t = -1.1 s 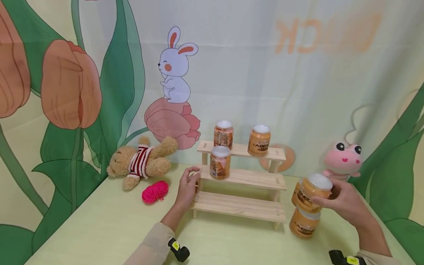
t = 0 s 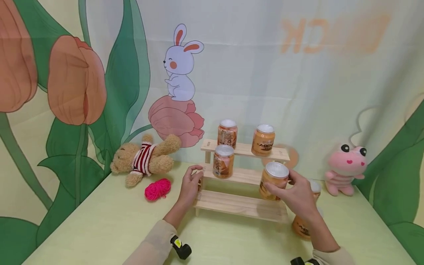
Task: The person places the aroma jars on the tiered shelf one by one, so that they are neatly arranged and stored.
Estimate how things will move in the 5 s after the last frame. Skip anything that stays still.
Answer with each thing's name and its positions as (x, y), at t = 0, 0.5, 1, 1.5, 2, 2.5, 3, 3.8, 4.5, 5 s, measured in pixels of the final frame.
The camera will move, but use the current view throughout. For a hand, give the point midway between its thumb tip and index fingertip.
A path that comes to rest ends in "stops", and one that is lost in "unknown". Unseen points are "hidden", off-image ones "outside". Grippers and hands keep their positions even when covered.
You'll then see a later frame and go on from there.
orange aroma jar with white lid: (274, 180) (261, 173) (261, 168) stops
right hand: (265, 174) (254, 166) (254, 163) (256, 163) (258, 162) (276, 161) (298, 183) (309, 186) (305, 181) (301, 181)

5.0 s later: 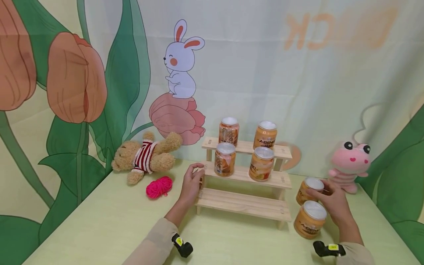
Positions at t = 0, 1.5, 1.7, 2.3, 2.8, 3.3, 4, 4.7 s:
orange aroma jar with white lid: (310, 191) (319, 174) (307, 178) (276, 181) (247, 189) (235, 192) (230, 191) (227, 189)
right hand: (303, 180) (314, 164) (303, 165) (273, 169) (245, 177) (234, 181) (230, 180) (228, 181)

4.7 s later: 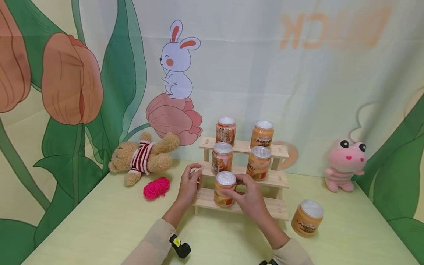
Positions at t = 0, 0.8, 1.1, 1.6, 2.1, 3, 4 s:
right hand: (225, 180) (233, 176) (246, 179) (278, 180) (299, 192) (300, 204) (300, 203)

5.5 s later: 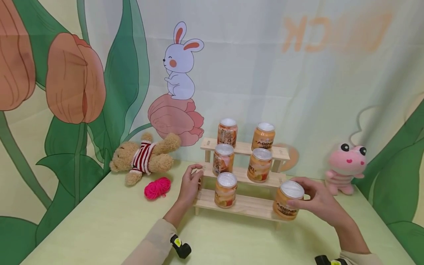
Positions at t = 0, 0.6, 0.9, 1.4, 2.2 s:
orange aroma jar with white lid: (288, 200) (269, 198) (265, 197) stops
right hand: (282, 186) (263, 185) stops

